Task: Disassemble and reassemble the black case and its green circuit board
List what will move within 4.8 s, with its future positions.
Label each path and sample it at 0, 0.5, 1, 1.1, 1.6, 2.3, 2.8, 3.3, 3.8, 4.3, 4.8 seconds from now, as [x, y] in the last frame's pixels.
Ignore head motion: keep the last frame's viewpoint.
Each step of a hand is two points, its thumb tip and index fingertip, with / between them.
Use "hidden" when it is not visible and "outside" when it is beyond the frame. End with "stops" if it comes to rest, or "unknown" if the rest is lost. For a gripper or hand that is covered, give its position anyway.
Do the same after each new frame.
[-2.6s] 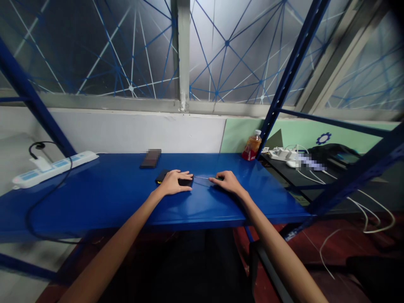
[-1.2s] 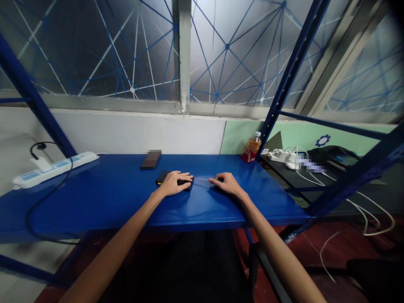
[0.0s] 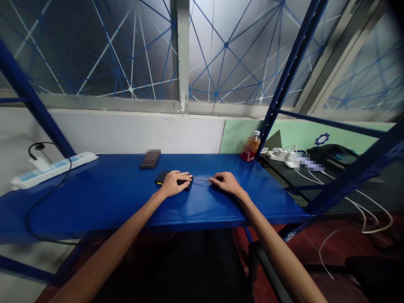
left hand: [190, 182]/[193, 181] [190, 182]/[193, 182] [190, 181]/[194, 181] [190, 182]/[193, 181] [192, 182]/[194, 180] [194, 185]/[194, 177] stops

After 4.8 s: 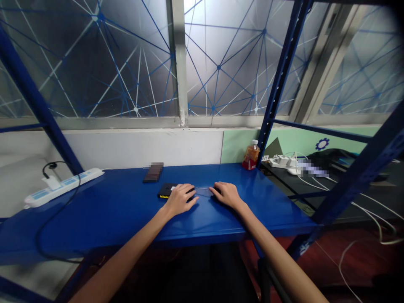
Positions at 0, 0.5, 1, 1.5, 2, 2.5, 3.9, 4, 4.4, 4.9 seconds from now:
green-and-black screwdriver: [213, 189] [213, 190] [213, 190] [213, 191] [213, 191] [213, 191] [217, 187] [214, 192] [213, 197] [213, 198]
left hand: [197, 197]/[197, 193] [193, 196]/[198, 191] [196, 197]/[195, 186] [198, 198]/[195, 187] [198, 199]/[195, 187] [199, 199]/[197, 188] [198, 202]/[197, 184] stops
right hand: [210, 188]/[216, 191] [209, 194]/[216, 191] [209, 192]/[216, 194] [209, 194]/[215, 192] [210, 195]/[215, 192] [209, 191]/[216, 192] [213, 186]/[219, 191] [211, 190]/[218, 196] [207, 196]/[216, 200] [206, 197]/[215, 200]

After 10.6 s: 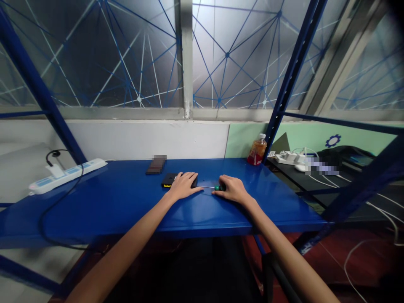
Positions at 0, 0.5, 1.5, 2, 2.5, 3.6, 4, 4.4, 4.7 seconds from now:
green-and-black screwdriver: [217, 188] [218, 185] [223, 177] [224, 176] [224, 177] [220, 187] stops
left hand: [204, 189]/[200, 175] [200, 185]/[201, 184] [201, 178]/[202, 179] [192, 179]/[194, 176] [192, 183]/[187, 176] [193, 175]/[191, 172] [200, 179]/[197, 174] stops
right hand: [212, 192]/[221, 187] [213, 189]/[223, 187] [218, 179]/[228, 182] [220, 177]/[229, 182] [220, 177]/[228, 183] [215, 185]/[226, 193] stops

